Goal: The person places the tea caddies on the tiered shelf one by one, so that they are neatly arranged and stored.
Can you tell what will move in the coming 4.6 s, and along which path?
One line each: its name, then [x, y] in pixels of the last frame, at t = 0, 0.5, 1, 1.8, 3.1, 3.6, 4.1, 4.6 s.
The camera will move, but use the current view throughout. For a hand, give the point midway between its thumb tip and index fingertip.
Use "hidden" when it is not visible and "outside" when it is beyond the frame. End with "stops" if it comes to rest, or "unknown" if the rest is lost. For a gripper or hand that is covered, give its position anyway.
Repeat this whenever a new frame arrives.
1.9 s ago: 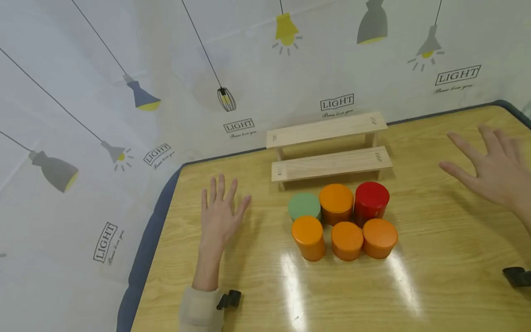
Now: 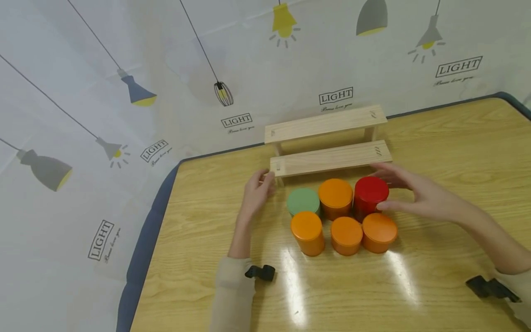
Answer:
red tea caddy: [369, 197] [369, 197] [369, 197] [378, 176] [333, 140] [311, 136] [295, 144] [290, 148]
right hand: [370, 185] [365, 192] [364, 195] [375, 173] [329, 134] [306, 130] [290, 140] [286, 144]

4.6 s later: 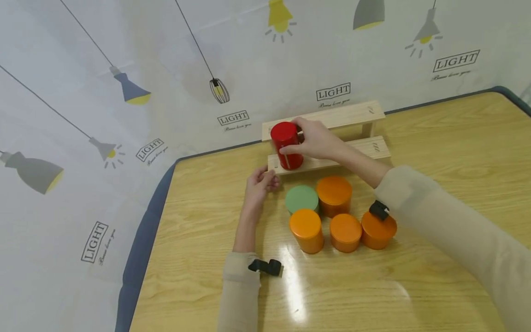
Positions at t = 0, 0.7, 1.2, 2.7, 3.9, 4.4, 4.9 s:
right hand: [283, 141] [283, 144] [285, 139] [316, 150] [328, 185] [328, 191] [329, 191]

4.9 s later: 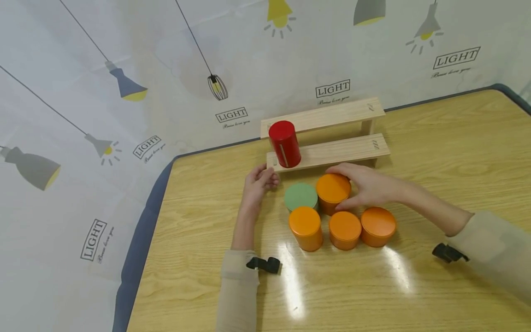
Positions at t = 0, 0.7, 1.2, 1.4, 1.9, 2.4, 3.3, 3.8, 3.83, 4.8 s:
wide orange tea caddy: [334, 193] [336, 183] [337, 165] [336, 157] [330, 148] [328, 144] stops
right hand: [329, 189] [331, 176] [332, 159] [331, 151] [325, 144] [322, 140] [320, 137] [322, 134] [322, 133] [328, 137]

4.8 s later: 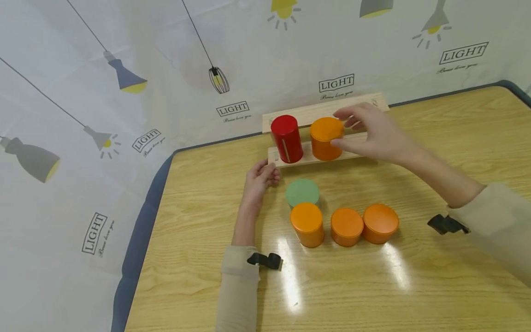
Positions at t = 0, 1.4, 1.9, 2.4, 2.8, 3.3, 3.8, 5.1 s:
green tea caddy: [303, 195] [303, 195] [302, 195] [303, 195] [305, 191] [313, 185] [325, 175] [369, 138]
right hand: [331, 133] [304, 189] [301, 191] [302, 191] [303, 187] [310, 179] [321, 169] [366, 131]

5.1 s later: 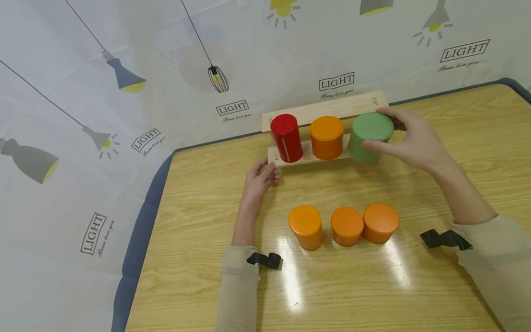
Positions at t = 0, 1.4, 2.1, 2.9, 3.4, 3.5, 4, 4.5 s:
right hand: [366, 130] [365, 123] [375, 114] [350, 129] [321, 158] [316, 165] [302, 199] [299, 218]

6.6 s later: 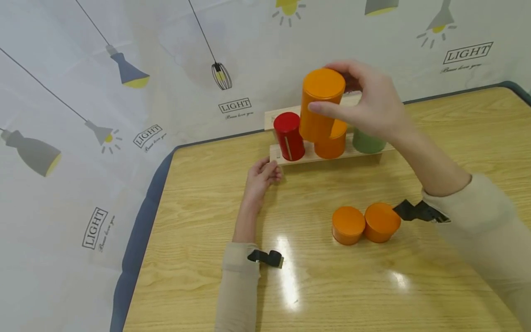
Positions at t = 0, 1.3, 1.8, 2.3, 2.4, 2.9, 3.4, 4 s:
tall orange tea caddy: [320, 105] [293, 92] [289, 95] [285, 94] stops
right hand: [316, 95] [287, 85] [283, 87] [279, 88] [279, 88] [278, 91] [292, 84] [303, 98]

